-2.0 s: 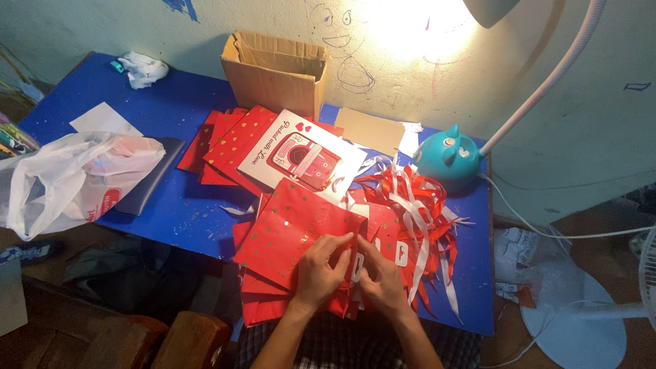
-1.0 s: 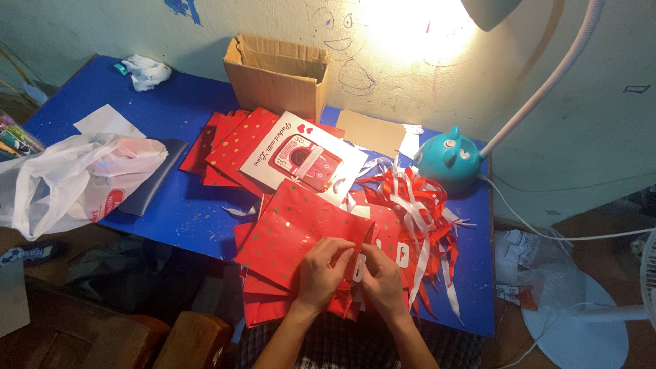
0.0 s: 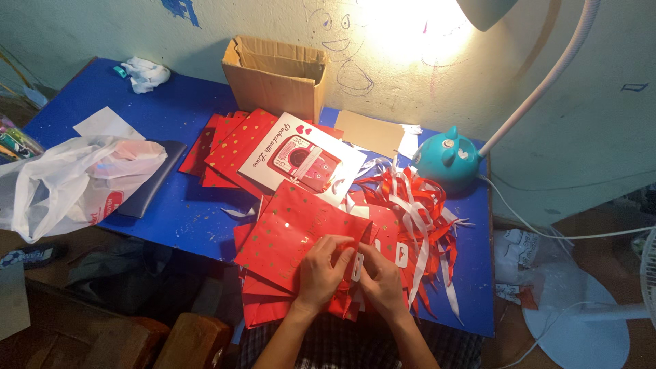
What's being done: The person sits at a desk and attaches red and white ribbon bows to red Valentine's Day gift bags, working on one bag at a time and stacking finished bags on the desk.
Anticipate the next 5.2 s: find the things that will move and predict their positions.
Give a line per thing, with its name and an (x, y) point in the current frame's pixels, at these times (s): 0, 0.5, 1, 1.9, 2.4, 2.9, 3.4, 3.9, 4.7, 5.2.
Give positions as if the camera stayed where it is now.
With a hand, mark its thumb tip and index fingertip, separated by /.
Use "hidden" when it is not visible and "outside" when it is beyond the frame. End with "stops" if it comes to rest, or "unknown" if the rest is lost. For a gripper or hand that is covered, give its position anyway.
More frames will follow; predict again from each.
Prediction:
left hand: (349, 248)/(345, 241) (349, 249)/(345, 241) (347, 246)/(344, 239) (340, 242)/(338, 239) (341, 241)/(337, 238) (337, 240)/(329, 228) (348, 247)/(348, 239) (342, 243)/(340, 238) (346, 247)/(343, 243) (350, 249)/(346, 242)

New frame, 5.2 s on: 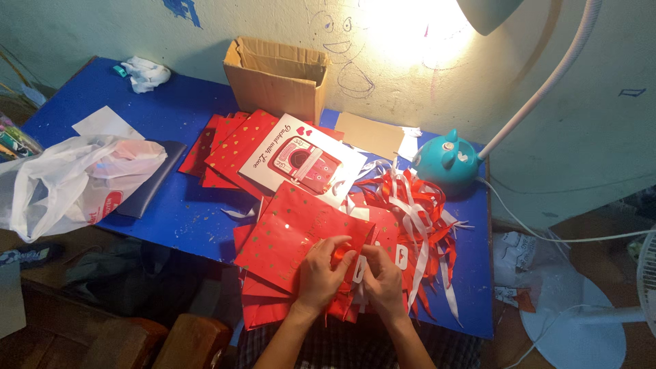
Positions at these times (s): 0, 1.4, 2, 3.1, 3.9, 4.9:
red ribbon: (338, 253) (303, 266) (270, 240) (273, 244) (272, 250) (279, 245)
left hand: (350, 251)/(345, 244) (315, 238)/(307, 227) (366, 283)/(346, 264) (356, 271)/(332, 272) (346, 278)/(343, 255) (333, 264)/(331, 259)
right hand: (361, 261)/(358, 249) (363, 255)/(356, 246) (378, 253)/(367, 242) (352, 279)/(354, 269) (347, 276)/(351, 245) (345, 269)/(348, 263)

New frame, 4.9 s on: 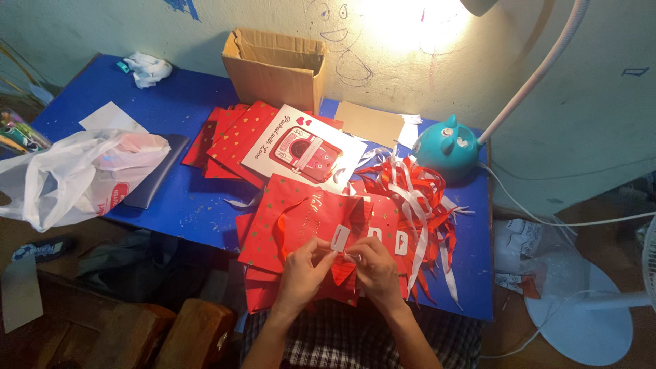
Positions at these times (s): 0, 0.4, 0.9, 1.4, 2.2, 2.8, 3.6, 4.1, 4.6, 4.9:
red gift bag with gold hearts: (302, 234) (301, 235) (301, 234) (298, 230) (295, 230) (295, 230) (299, 232) (308, 216) (308, 235) (307, 237)
red ribbon: (282, 234) (283, 231) (284, 231) (280, 238) (364, 248) (404, 214) hidden hidden hidden hidden
left hand: (335, 251)/(333, 247) (329, 250)/(326, 242) (331, 249)/(328, 238) (333, 251)/(337, 239) (355, 252)/(358, 249) (402, 176)/(410, 166) (345, 277)/(351, 258) (355, 262)/(357, 240) (369, 252)/(357, 240) (365, 252)/(356, 246)
right hand: (347, 257)/(350, 251) (350, 255)/(350, 250) (365, 254)/(359, 244) (365, 264)/(357, 245) (336, 297)/(327, 293) (405, 259)/(394, 260) (367, 265)/(356, 238) (377, 251)/(377, 233) (375, 250)/(374, 238) (378, 249)/(380, 231)

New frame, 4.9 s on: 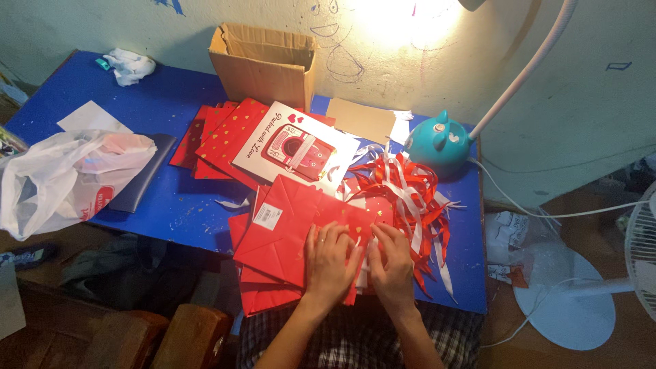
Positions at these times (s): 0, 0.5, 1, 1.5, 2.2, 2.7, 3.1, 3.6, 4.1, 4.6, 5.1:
red gift bag with gold hearts: (302, 237) (300, 248) (301, 248) (301, 252) stops
white ribbon: hidden (363, 276) (363, 276) (363, 276) (363, 276) (356, 264) (350, 255) (367, 282) (353, 266) (352, 263) (351, 256)
left hand: (360, 249)/(350, 243) (355, 255)/(347, 252) (358, 253)/(352, 250) (356, 251)/(350, 251) (355, 255)/(350, 234) (351, 257)/(349, 255) (341, 259)/(339, 256) (350, 262)/(349, 257) (350, 264)/(348, 258) (357, 266)/(351, 260) (359, 261)/(352, 253)
right hand: (373, 245)/(375, 228) (374, 252)/(379, 237) (373, 254)/(386, 241) (379, 251)/(388, 238) (362, 266)/(363, 248) (360, 265)/(362, 258) (359, 262)/(358, 260) (363, 263)/(358, 259) stops

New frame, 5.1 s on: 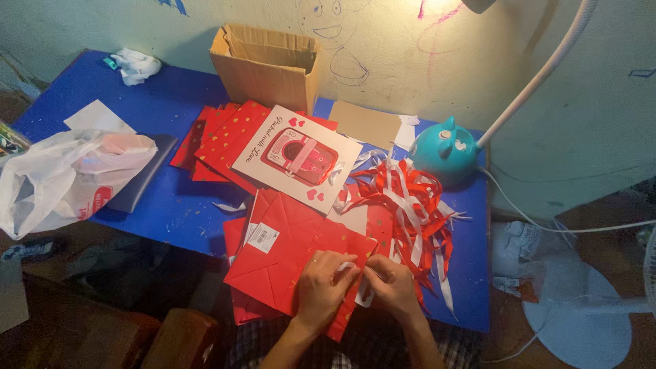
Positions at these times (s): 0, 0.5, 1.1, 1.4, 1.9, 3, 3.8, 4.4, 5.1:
white ribbon: (346, 268) (343, 265) (334, 274) (328, 280) (336, 280) (343, 290) (344, 290) (320, 279) (266, 250)
left hand: (357, 269)/(351, 261) (355, 268)/(346, 256) (353, 268)/(347, 259) (343, 259)/(342, 259) (348, 262)/(341, 262) (349, 268)/(354, 259) (350, 269)/(356, 257) (317, 250)/(320, 239) (347, 290)/(338, 278)

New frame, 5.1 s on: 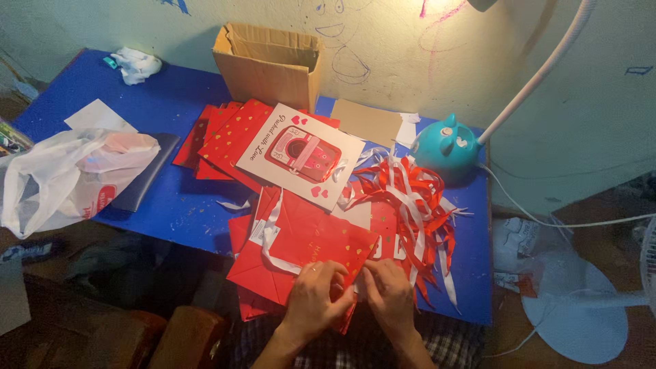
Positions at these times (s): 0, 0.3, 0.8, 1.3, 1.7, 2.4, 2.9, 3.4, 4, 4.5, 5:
white ribbon: (270, 248) (271, 243) (271, 244) (271, 242) (275, 243) (291, 243) (290, 256) (332, 264) (363, 278) (362, 281) (363, 284)
left hand: (351, 287)/(341, 275) (350, 271)/(341, 268) (351, 270)/(339, 273) (352, 271)/(340, 273) (354, 270)/(342, 275) (347, 267)/(337, 270) (348, 268)/(337, 271) (348, 267)/(337, 271) (355, 271)/(338, 279) stops
right hand: (365, 273)/(366, 265) (351, 290)/(352, 277) (348, 285)/(351, 275) (348, 284)/(352, 279) (357, 286)/(360, 272) (358, 282)/(358, 271) (365, 271)/(368, 269) (363, 272)/(367, 265) (355, 282)/(361, 268) stops

